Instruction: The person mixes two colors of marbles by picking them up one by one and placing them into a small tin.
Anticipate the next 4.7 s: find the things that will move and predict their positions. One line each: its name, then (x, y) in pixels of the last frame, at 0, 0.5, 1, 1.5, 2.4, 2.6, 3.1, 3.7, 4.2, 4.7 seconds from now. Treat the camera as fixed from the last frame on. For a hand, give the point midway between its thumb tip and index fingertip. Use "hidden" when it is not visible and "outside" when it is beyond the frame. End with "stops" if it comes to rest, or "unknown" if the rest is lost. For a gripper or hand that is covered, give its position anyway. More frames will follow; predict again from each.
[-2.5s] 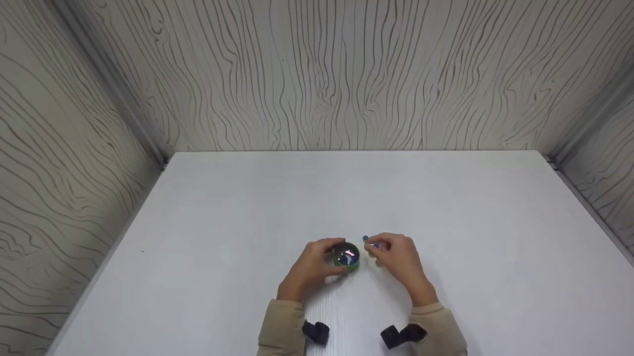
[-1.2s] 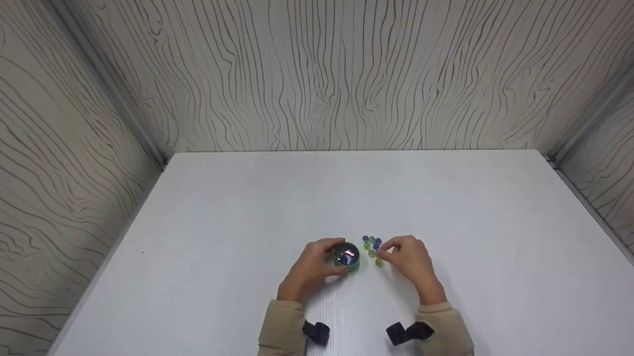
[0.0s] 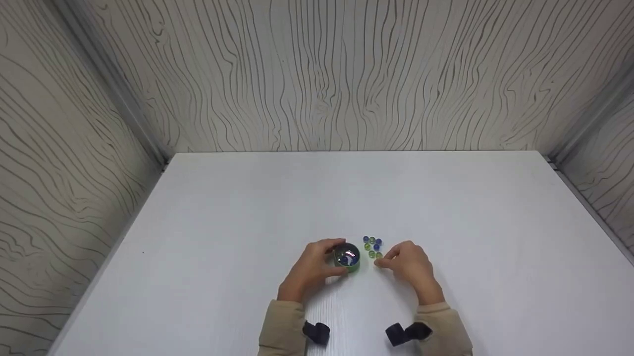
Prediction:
green glass marble: (378, 262) (378, 263) (378, 263) (378, 263) (378, 262) (376, 260) (374, 259) (370, 256) (366, 255) (362, 254)
right hand: (389, 272) (389, 273) (388, 275) (388, 275) (388, 272) (386, 270) (384, 269) (380, 267) (375, 266) (371, 264)

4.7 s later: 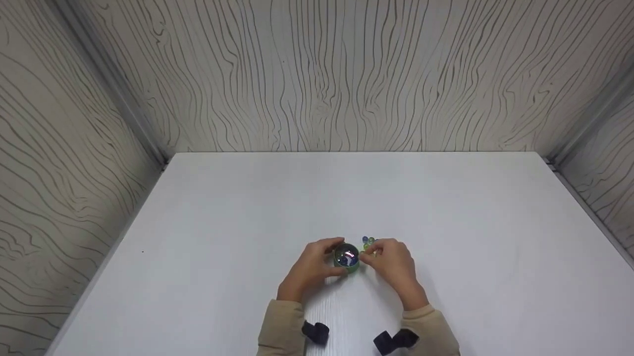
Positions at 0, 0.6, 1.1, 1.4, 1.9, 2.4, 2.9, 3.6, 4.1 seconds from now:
right hand: (371, 264) (368, 264) (363, 264) (365, 264) (365, 263) (368, 260) (377, 256) (384, 255) (386, 256)

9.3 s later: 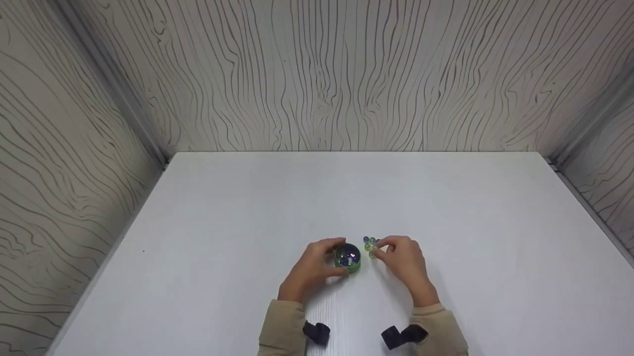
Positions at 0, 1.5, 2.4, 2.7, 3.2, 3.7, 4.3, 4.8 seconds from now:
green glass marble: (374, 248) (365, 249) (361, 251) (359, 252) (356, 253) hidden hidden hidden
right hand: (382, 258) (372, 260) (368, 261) (367, 262) (364, 263) (364, 262) (368, 259) (373, 258)

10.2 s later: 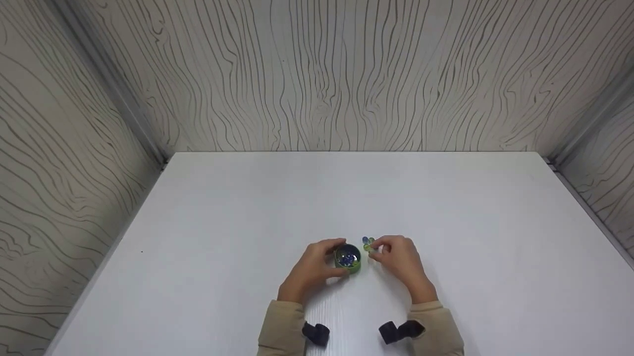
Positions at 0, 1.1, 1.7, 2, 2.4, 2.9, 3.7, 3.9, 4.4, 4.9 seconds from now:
green glass marble: (371, 249) (367, 247) (363, 249) (362, 250) (359, 251) (357, 252) hidden hidden hidden hidden

